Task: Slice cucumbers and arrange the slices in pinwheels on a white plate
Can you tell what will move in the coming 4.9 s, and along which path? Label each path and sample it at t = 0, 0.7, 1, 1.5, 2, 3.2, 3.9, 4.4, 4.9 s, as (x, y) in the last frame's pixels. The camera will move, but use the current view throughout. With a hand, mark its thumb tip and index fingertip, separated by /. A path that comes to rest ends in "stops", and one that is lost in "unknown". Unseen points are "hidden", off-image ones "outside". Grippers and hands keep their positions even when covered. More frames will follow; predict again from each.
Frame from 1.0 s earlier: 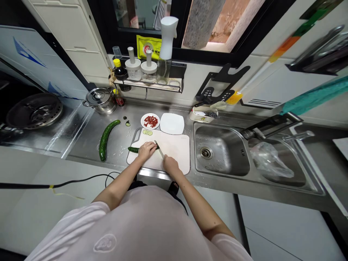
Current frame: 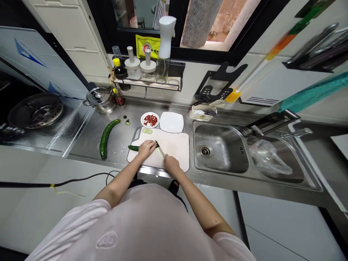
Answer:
kitchen knife with black handle: (162, 151) (168, 150) (167, 152) (169, 151) (170, 153) (172, 152) stops
thin cucumber slice: hidden hidden (162, 146) (161, 144) (161, 145) (152, 133) stops
left hand: (156, 145)/(157, 144) (155, 145)/(156, 143) (153, 144)/(154, 142) (152, 141)/(153, 140) (160, 146)/(159, 141) (150, 135)/(150, 134) (150, 133)/(151, 131) stops
right hand: (167, 159)/(166, 159) (173, 160)/(173, 160) (175, 160)/(173, 159) (175, 159)/(175, 154) (175, 160)/(176, 152) (180, 161)/(180, 155) stops

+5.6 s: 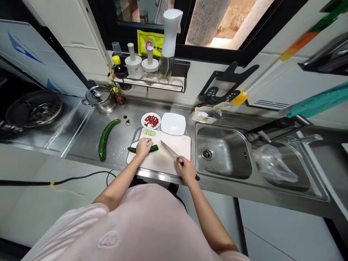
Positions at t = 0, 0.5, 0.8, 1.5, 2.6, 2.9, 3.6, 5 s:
kitchen knife with black handle: (172, 152) (168, 148) (163, 148) (161, 149) (164, 155) (162, 153) stops
left hand: (152, 142)/(152, 140) (155, 146)/(155, 145) (156, 148)/(157, 146) stops
right hand: (179, 161)/(179, 158) (171, 157)/(171, 158) (167, 157)/(167, 157) (165, 157)/(165, 157) (169, 164)/(168, 164) (168, 162)/(167, 161) (165, 158)/(164, 157) (166, 160)/(165, 160)

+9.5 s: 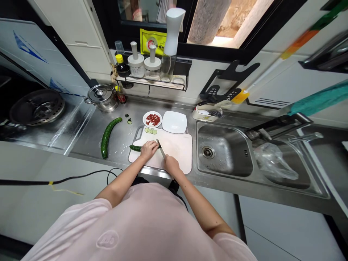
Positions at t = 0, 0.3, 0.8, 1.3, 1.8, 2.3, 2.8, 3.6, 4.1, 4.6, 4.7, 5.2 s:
kitchen knife with black handle: (162, 151) (162, 149) (162, 149) (163, 153) (160, 146) (162, 151) (161, 148) (161, 149) (164, 154) (169, 154) stops
right hand: (166, 159)/(166, 159) (165, 157)/(165, 156) (166, 158)/(165, 158) (167, 162)/(167, 162) (165, 155)/(163, 155) (167, 161)/(166, 161) (166, 158)/(165, 158) (166, 159)/(165, 158) (168, 165)/(168, 164) (173, 164)/(174, 164) (175, 163)/(175, 162) (178, 163)/(178, 155)

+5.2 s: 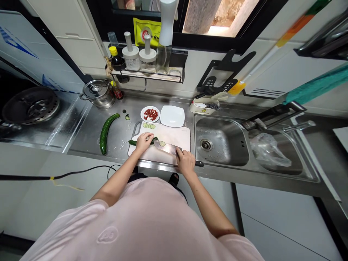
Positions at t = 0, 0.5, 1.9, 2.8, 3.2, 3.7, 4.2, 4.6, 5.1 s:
kitchen knife with black handle: (168, 148) (170, 150) (172, 149) (171, 142) (169, 142) (165, 142) (161, 142) stops
thin cucumber slice: (162, 144) (162, 145) (156, 127) stops
left hand: (153, 136)/(154, 136) (162, 143)/(162, 143) (153, 127)/(154, 127) (152, 139)/(152, 137) (152, 145)/(153, 139) (152, 146)/(152, 139) (154, 142)/(156, 141) stops
right hand: (178, 156)/(177, 148) (178, 156)/(178, 149) (182, 157)/(182, 150) (178, 152)/(177, 150) (172, 150)/(172, 150) (169, 150)/(170, 151) (166, 149)/(167, 150) stops

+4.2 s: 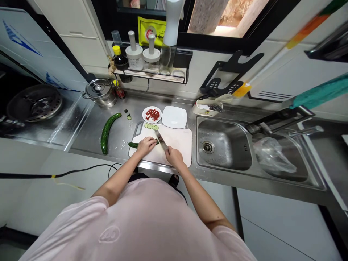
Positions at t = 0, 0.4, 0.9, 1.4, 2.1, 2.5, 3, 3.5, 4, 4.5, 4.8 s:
right hand: (167, 150)/(168, 151) (166, 150)/(167, 151) (166, 153)/(167, 153) (170, 158)/(169, 159) (170, 158)/(170, 158) (170, 157)/(170, 158) (170, 158)/(169, 158) (170, 157)/(170, 158) (170, 157)/(170, 158) (170, 157)/(170, 158) (169, 155)/(168, 156)

